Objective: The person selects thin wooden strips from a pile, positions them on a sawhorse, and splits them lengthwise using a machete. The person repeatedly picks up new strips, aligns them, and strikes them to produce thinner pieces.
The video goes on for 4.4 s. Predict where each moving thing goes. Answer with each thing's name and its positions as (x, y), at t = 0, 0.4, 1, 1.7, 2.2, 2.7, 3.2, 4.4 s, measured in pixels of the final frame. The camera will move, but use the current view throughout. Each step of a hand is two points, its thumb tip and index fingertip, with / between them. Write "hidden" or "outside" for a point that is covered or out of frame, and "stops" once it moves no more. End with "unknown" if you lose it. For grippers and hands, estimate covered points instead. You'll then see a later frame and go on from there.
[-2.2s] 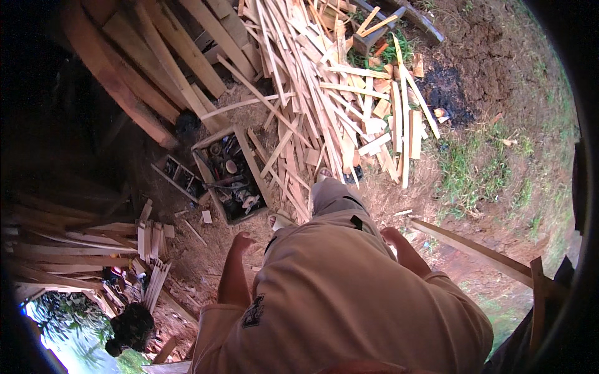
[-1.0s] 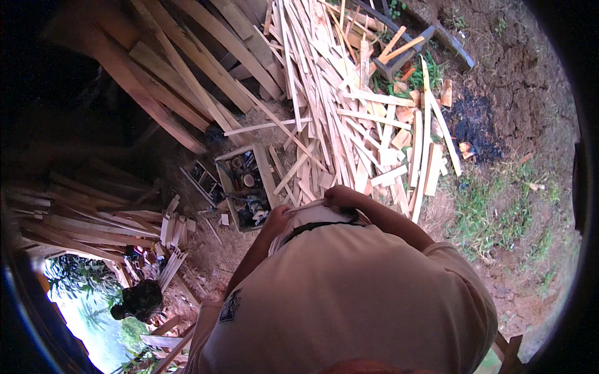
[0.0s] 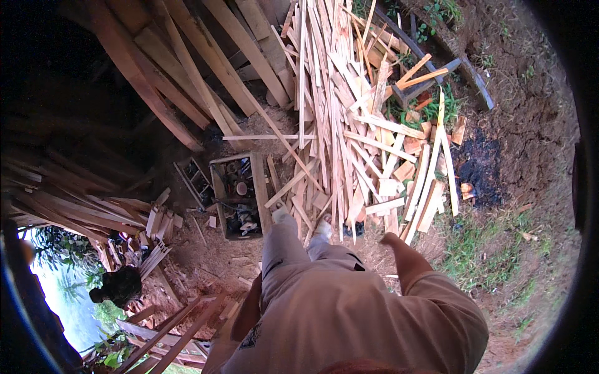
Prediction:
long thin wooden strip: (302, 71) (302, 71) (313, 85) (324, 87) (349, 87) (370, 94) (369, 105) (324, 79)
left hand: (267, 270)/(268, 270) (253, 276)/(262, 272) (268, 297)/(269, 298) (257, 268)/(259, 271) (250, 272)/(251, 276) (255, 255)/(257, 258) (258, 256)/(258, 260) (257, 182)/(254, 188)
right hand: (380, 243)/(382, 242) (316, 175)/(321, 175) (309, 138)/(312, 136) (332, 156)/(336, 160) (353, 162)/(360, 166) (378, 180)/(382, 185) (373, 180)/(381, 180) (343, 203)/(348, 205)

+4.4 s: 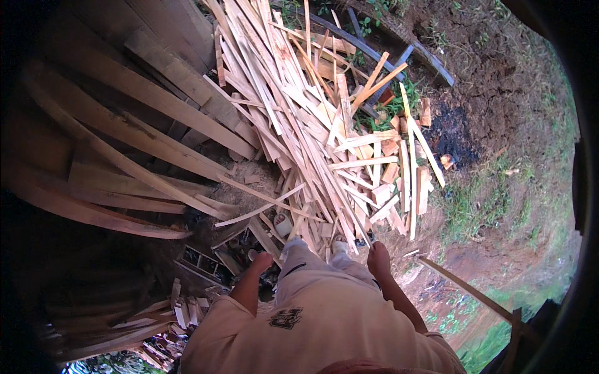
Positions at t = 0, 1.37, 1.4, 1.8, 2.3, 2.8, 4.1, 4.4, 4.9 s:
long thin wooden strip: (325, 164) (315, 144) (315, 145) (312, 141) (310, 147) (321, 151) (329, 170) (342, 174) (345, 182)
left hand: (273, 254)/(273, 260) (259, 242)/(258, 246) (258, 241)/(257, 246) (254, 242)/(253, 249) (258, 239)/(257, 244) (255, 239)/(253, 243) (271, 253)/(267, 253) (274, 260)/(270, 262) (269, 273)/(269, 274)
right hand: (369, 249)/(373, 249) (346, 235)/(348, 242) (345, 234)/(347, 240) (344, 228)/(349, 236) (344, 229)/(348, 238) (348, 236)/(352, 243) (353, 243)/(354, 250) (363, 245)/(363, 253) (369, 247)/(369, 255)

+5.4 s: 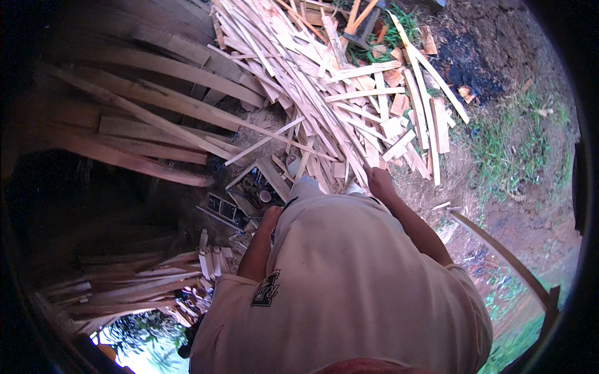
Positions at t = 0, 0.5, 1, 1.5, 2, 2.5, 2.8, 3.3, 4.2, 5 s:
long thin wooden strip: (325, 96) (325, 99) (329, 96) (326, 89) (327, 103) (357, 81) (350, 69) (322, 68) (294, 77) (294, 77)
flat medium-length wooden slat: hidden hidden hidden hidden hidden hidden hidden hidden (299, 33) (316, 38)
left hand: (283, 207)/(282, 211) (289, 211)/(289, 215) (291, 208)/(290, 212) (293, 210)/(291, 214) (285, 213)/(286, 218) (282, 214)/(282, 220) (267, 183)/(270, 188) (275, 202)/(273, 208) (338, 183)/(329, 182) (333, 168)/(331, 168)
right hand: (364, 169)/(368, 174) (371, 164)/(378, 176) (377, 166)/(383, 179) (378, 166)/(386, 179) (377, 168)/(386, 175) (394, 172)/(399, 181) (393, 186)/(397, 197) (373, 152)/(383, 147) (322, 87)/(325, 86) (297, 31)/(299, 30)

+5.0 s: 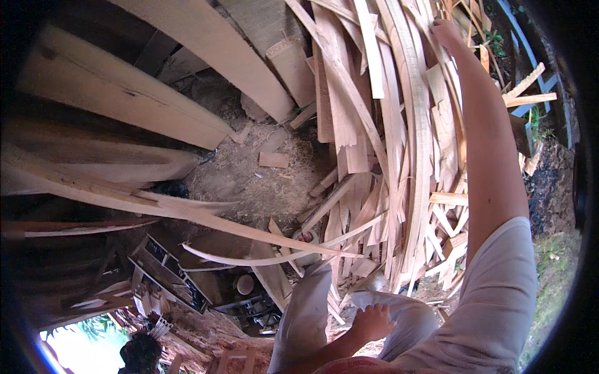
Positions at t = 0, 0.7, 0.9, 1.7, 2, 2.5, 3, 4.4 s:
flat medium-length wooden slat: (447, 61) hidden hidden hidden hidden outside outside outside
left hand: (394, 324)/(382, 308) (380, 302)/(373, 294) (374, 303)/(371, 296) unknown

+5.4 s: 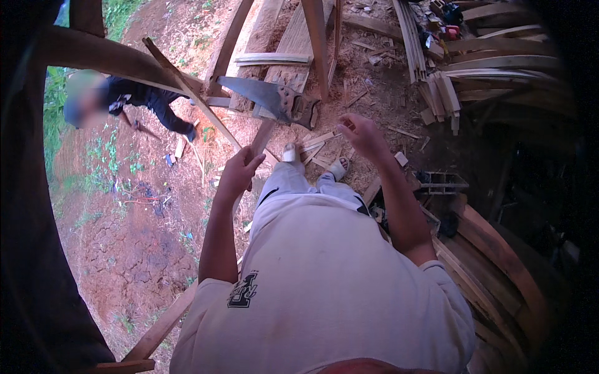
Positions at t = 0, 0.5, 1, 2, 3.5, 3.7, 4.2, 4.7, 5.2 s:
flat medium-length wooden slat: (251, 161) (262, 107) (273, 138) (248, 161) (250, 122) (249, 119) (236, 110) (201, 98) (218, 89)
short wooden strip: (272, 62) (272, 62) (272, 62) (272, 62) (272, 62) (272, 62) (274, 66) (219, 49) (222, 54)
small flat wood scrap: hidden hidden (356, 145) (333, 138) (366, 110) hidden hidden hidden hidden
left hand: (263, 156)/(255, 156) (274, 104)/(272, 106) (278, 144)/(276, 148) (280, 180)/(268, 179) (259, 127)/(254, 129) (258, 123)/(251, 130) (236, 112)/(240, 116) (209, 71)/(214, 69) (210, 63)/(215, 57)
right hand: (343, 128)/(344, 123) (374, 139)/(374, 138) (364, 140)/(364, 144) (343, 138)/(344, 139) (368, 102)/(377, 101) (302, 71)/(304, 63) (297, 65)/(297, 63) (214, 84)/(226, 71) (215, 97)/(223, 84)

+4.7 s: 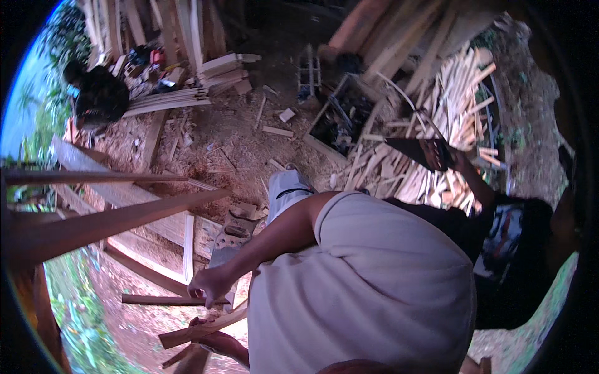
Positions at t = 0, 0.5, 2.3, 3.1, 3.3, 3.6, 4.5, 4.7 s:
flat medium-length wooden slat: (223, 323) (215, 308) (218, 294) (220, 291) (218, 293) (214, 291) (213, 284) (214, 283)
short wooden strip: (174, 301) (180, 300) (195, 294) (200, 285) (198, 287) (193, 285) (189, 280) (189, 277)
left hand: (196, 315)/(194, 308) (188, 316)/(182, 308) (219, 286)/(206, 276) (222, 283)/(212, 273) (220, 284)/(212, 274) (214, 283)/(208, 272) (200, 277)/(196, 261) (198, 275)/(196, 257)
right hand: (209, 310)/(196, 298) (222, 311)/(210, 303) (198, 292)/(188, 288) (203, 290)/(191, 288) (202, 290)/(189, 288) (198, 290)/(187, 288) (185, 279)/(180, 276) (183, 276)/(176, 272)

